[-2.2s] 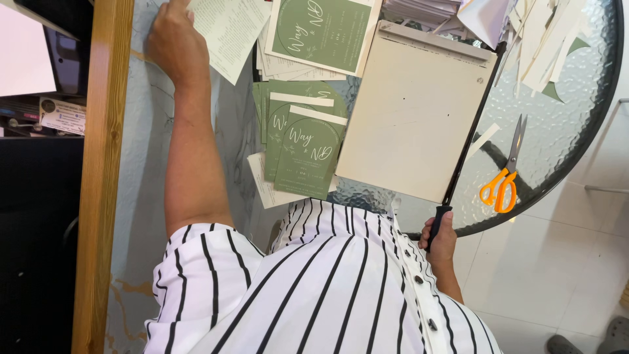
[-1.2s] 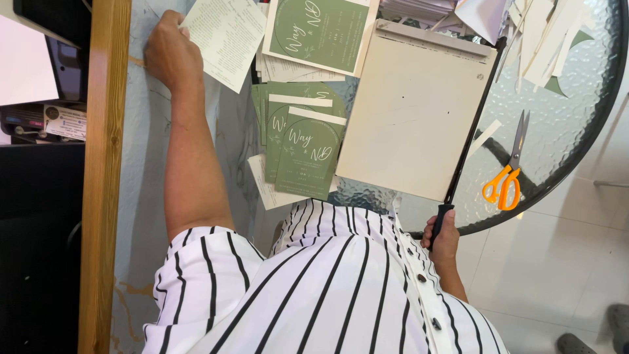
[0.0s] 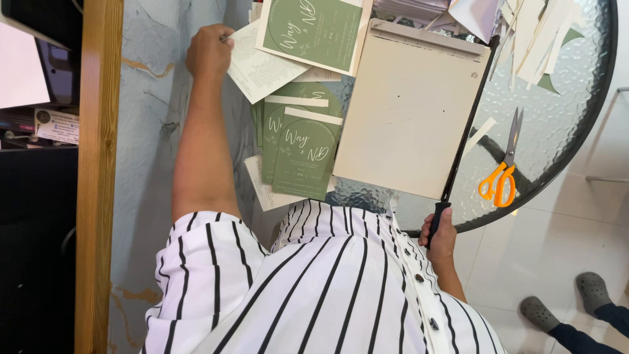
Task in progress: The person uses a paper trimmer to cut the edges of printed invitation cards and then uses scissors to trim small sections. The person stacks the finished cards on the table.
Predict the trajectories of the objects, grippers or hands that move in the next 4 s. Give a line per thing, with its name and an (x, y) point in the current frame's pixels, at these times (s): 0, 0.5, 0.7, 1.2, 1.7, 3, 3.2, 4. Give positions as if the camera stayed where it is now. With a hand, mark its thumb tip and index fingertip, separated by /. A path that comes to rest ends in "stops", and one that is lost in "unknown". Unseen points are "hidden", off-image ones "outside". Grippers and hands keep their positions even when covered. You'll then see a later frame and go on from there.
white text card: (261, 64) (278, 70) (280, 69) (289, 71) stops
green and white invitation sheet: (313, 26) (313, 26) (313, 26) (313, 26) (313, 26) (316, 14) (317, 6) (400, 69)
left hand: (228, 43)/(235, 35) (251, 34)/(252, 12) (253, 30)/(251, 10) (246, 23)/(248, 8) (267, 47)/(259, 23) (282, 55)/(258, 24) (273, 47)/(252, 28) (304, 53)/(296, 50)

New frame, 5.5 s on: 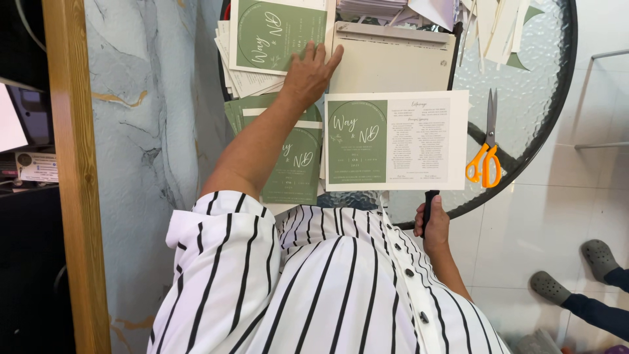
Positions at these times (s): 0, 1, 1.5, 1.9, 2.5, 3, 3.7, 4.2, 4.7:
green and white invitation sheet: (395, 141) (395, 141) (395, 141) (395, 137) (386, 120) (382, 115) stops
stack of green and white invitation sheets: (281, 26) (253, 6) (285, 31) (281, 75) stops
left hand: (319, 68)/(339, 46) (251, 8)/(253, 21) (290, 80)/(296, 80) (337, 111)/(322, 89) (328, 80)/(325, 63) (280, 96)/(283, 79) (284, 142)/(264, 89) (283, 148)/(274, 94) (278, 144)/(271, 99)

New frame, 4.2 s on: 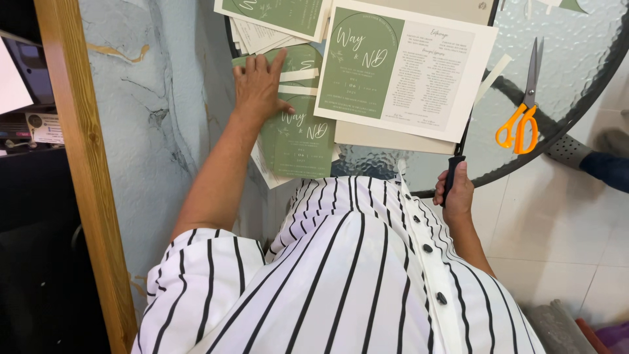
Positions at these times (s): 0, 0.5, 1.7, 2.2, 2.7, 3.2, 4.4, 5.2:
bunch of green invitation cards: (301, 131) (299, 131) (273, 110) (285, 101) (288, 95) (277, 71) (339, 50) (269, 82)
left hand: (295, 112)/(284, 51) (289, 107)/(281, 57) (250, 49)/(259, 47) (264, 33)/(281, 13) (292, 64)/(243, 11) (276, 86)/(266, 64) (332, 79)/(326, 66) (267, 101)/(247, 92)

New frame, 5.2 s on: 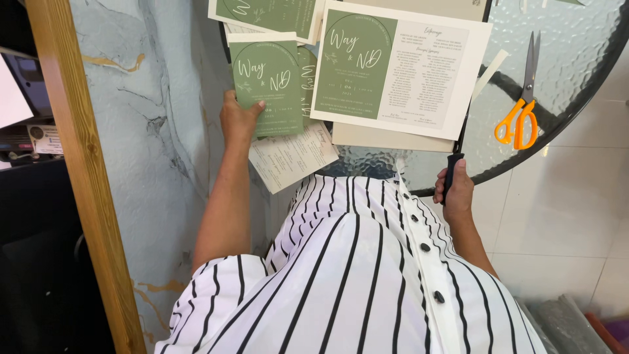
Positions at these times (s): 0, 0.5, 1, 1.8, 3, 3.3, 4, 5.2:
green and white invitation sheet: (400, 72) (400, 72) (403, 67) (409, 65) (426, 55) (430, 53) (431, 54) (434, 58)
paper trimmer blade arm with black handle: (464, 128) (464, 128) (464, 128) (521, 85) (512, 89) (512, 89) (500, 94) (498, 95)
left hand: (265, 105)/(245, 96) (355, 77)/(346, 43) (428, 104)/(435, 67) (434, 103)/(443, 61) unknown
right hand: (464, 159)/(439, 175) (464, 160)/(441, 176) (470, 161)/(446, 177) (536, 160)/(499, 173) (518, 163)/(487, 174) (518, 163)/(486, 175) (504, 166)/(475, 177) (499, 161)/(475, 183)

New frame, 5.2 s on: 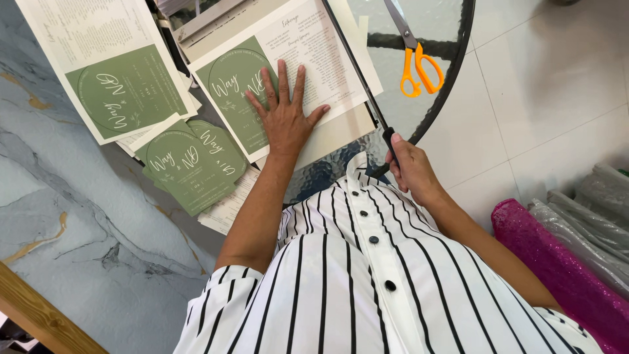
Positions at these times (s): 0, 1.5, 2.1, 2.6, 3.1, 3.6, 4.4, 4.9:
green and white invitation sheet: (286, 76) (285, 75) (281, 63) (276, 58) (276, 58) (271, 53) (264, 47) (258, 37)
paper trimmer blade arm with black handle: (360, 77) (358, 77) (357, 73) (354, 69) stops
left hand: (330, 106)/(301, 67) (331, 106)/(301, 66) (325, 95)/(295, 54) (307, 84)/(269, 45) (228, 103)/(177, 89) (219, 96)/(211, 95) (213, 94)/(205, 94) (203, 80)/(195, 79)

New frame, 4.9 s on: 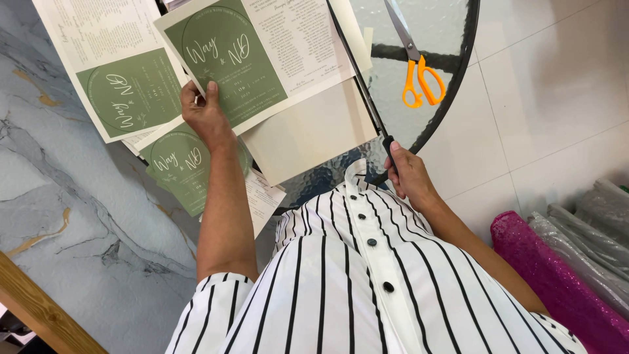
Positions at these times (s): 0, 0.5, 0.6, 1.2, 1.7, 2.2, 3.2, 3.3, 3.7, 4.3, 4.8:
green and white invitation sheet: (265, 44) (265, 46) (265, 46) (268, 48) (271, 50) (271, 51) (287, 76) (291, 80) (295, 96) (295, 93) (236, 134)
paper trimmer blade arm with black handle: (359, 77) (358, 78) (359, 78) (356, 79) (358, 81) (359, 82) (370, 93) (372, 91) (373, 94) (371, 92) (377, 92)
left hand: (210, 84)/(203, 82) (211, 83)/(203, 82) (211, 82)/(203, 81) (329, 107)/(318, 76) (333, 108)/(322, 80) (333, 107)/(323, 80) (344, 133)/(339, 108) (345, 138)/(340, 114) (319, 156)/(316, 136) (255, 135)/(222, 120) (181, 172)/(167, 158)
right hand: (396, 142)/(385, 166) (392, 143)/(382, 167) (391, 142)/(382, 166) (391, 143)/(384, 168) (390, 145)/(386, 170) (390, 144)/(387, 170) (406, 149)/(390, 170) (412, 145)/(394, 167) (413, 145)/(394, 169) (415, 136)/(392, 166) (417, 125)/(410, 144)

